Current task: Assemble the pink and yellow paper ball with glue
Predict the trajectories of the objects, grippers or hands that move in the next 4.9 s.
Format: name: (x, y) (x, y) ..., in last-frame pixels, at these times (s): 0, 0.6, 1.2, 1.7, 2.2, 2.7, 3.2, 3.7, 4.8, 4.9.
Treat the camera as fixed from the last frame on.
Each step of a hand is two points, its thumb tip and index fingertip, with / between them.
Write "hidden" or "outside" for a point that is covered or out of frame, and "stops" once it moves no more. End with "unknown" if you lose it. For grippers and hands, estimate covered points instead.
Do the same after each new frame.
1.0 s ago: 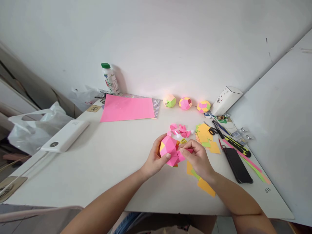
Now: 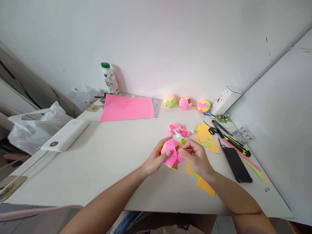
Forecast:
right hand: (180, 149)/(184, 153) (178, 151)/(182, 154) (176, 151)/(179, 155) (181, 143)/(180, 149) (177, 149)/(178, 146) (176, 151)/(178, 147) (177, 148)/(178, 145) (176, 152)/(177, 144) (178, 153)/(176, 141) (178, 155)/(175, 141)

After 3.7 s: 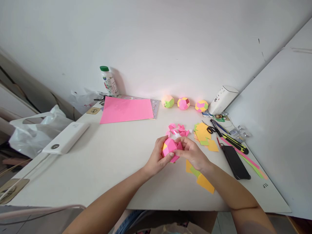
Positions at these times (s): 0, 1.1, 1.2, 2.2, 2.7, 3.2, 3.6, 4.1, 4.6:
large pink and yellow paper ball: (172, 150) (172, 151) (172, 151) (173, 156) (175, 158) (175, 157) (173, 158) (171, 166) (171, 158)
glue bottle with yellow-green label: (177, 137) (177, 137) (177, 137) (177, 137) (177, 137) (177, 137) (177, 137) (182, 139) (186, 135)
left hand: (172, 152)/(169, 136) (173, 152)/(170, 138) (173, 152)/(169, 137) (171, 150)/(174, 148) (174, 153)/(174, 155) (173, 153)/(173, 153) (170, 149)/(170, 150) (173, 152)/(170, 154) (170, 149)/(168, 152)
right hand: (175, 150)/(175, 143) (177, 151)/(174, 140) (176, 153)/(173, 140) (180, 164)/(171, 141) (182, 162)/(169, 148) (179, 157)/(169, 146) (180, 142)/(176, 138) (180, 143)/(179, 135) (186, 138)/(185, 133)

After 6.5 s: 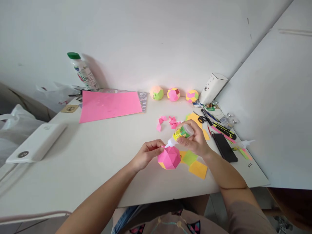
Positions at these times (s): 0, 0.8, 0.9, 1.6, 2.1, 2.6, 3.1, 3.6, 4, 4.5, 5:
large pink and yellow paper ball: (169, 158) (170, 161) (169, 161) (169, 161) (169, 161) (170, 161) (169, 161) (168, 164) (167, 168) (166, 158) (165, 155)
glue bottle with yellow-green label: (181, 134) (180, 136) (180, 136) (179, 139) (179, 138) (180, 136) (180, 136) (177, 127) (172, 134) hidden hidden
left hand: (164, 147)/(164, 152) (166, 151)/(166, 155) (166, 151)/(166, 154) (166, 151)/(166, 154) (166, 151)/(166, 154) (166, 152)/(166, 155) (166, 152)/(166, 155) (163, 154)/(164, 158) (159, 157)/(162, 159) (161, 150)/(163, 152) (162, 146)/(162, 150)
right hand: (177, 140)/(181, 131) (177, 142)/(184, 134) (177, 143)/(184, 135) (176, 146)/(185, 136) (176, 144)/(185, 136) (177, 141)/(184, 135) (177, 143)/(185, 136) (174, 130)/(183, 128) (175, 137)/(176, 137) (168, 134)/(170, 140) (166, 135)/(164, 132)

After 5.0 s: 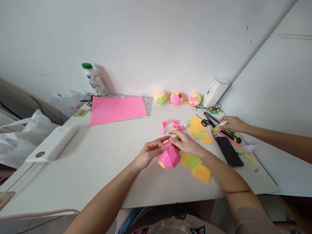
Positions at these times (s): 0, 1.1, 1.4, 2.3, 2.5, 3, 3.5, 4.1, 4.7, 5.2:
small clear glue bottle with white nozzle: (219, 127) (220, 127) (220, 126) (225, 132) (229, 130) (224, 127) stops
small clear glue bottle with white nozzle: (245, 150) (245, 150) (245, 150) (245, 150) (245, 150) (245, 150) (248, 144) (251, 138) (205, 109) (203, 109)
left hand: (165, 149)/(166, 152) (166, 149)/(165, 156) (166, 149)/(165, 155) (167, 151)/(166, 157) (167, 151)/(166, 157) (167, 151)/(166, 157) (166, 151)/(165, 156) (167, 152)/(166, 157) (165, 149)/(165, 154) (167, 154)/(167, 158)
right hand: (169, 138)/(167, 135) (217, 126)/(222, 125) (218, 125)/(220, 126) (222, 133)/(223, 133) (226, 129)/(229, 128) (221, 127)/(223, 127) (246, 136)/(253, 132) (243, 137)/(249, 134) (203, 106)/(205, 105) (179, 143)/(176, 148)

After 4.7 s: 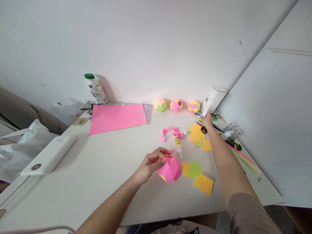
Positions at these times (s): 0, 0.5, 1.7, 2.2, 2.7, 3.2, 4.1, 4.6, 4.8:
large pink and yellow paper ball: (170, 169) (172, 174) (174, 179) (174, 179) (174, 179) (174, 179) (173, 181) (176, 183) (176, 183)
left hand: (166, 160)/(165, 165) (168, 165)/(167, 170) (173, 170)/(171, 175) (171, 170)/(171, 175) (172, 170)/(172, 174) (172, 169)/(172, 174) (173, 172)/(172, 177) (176, 176)/(171, 180) (176, 175)/(172, 180)
right hand: (201, 113)/(203, 111) (179, 153)/(176, 158) (176, 170)/(175, 166) (176, 171)/(176, 167) (176, 171)/(176, 167) (177, 171)/(176, 168) (177, 173)/(176, 170) (176, 174)/(176, 172) (175, 175)/(176, 173)

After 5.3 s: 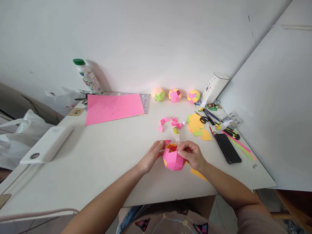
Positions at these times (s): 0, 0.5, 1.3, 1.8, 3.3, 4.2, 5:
large pink and yellow paper ball: (174, 157) (170, 153) (171, 151) (171, 152) (171, 151) (170, 159) (166, 163)
left hand: (163, 140)/(170, 143) (163, 139)/(176, 146) (164, 141)/(173, 140) (171, 149)/(172, 140) (165, 144)/(167, 138) (172, 160)/(177, 146) (170, 154)/(170, 156)
right hand: (179, 152)/(181, 151) (178, 159)/(178, 159) (174, 161)/(176, 164) (176, 152)/(178, 158) (177, 152)/(171, 151) (176, 158)/(172, 153) (172, 130)/(176, 123)

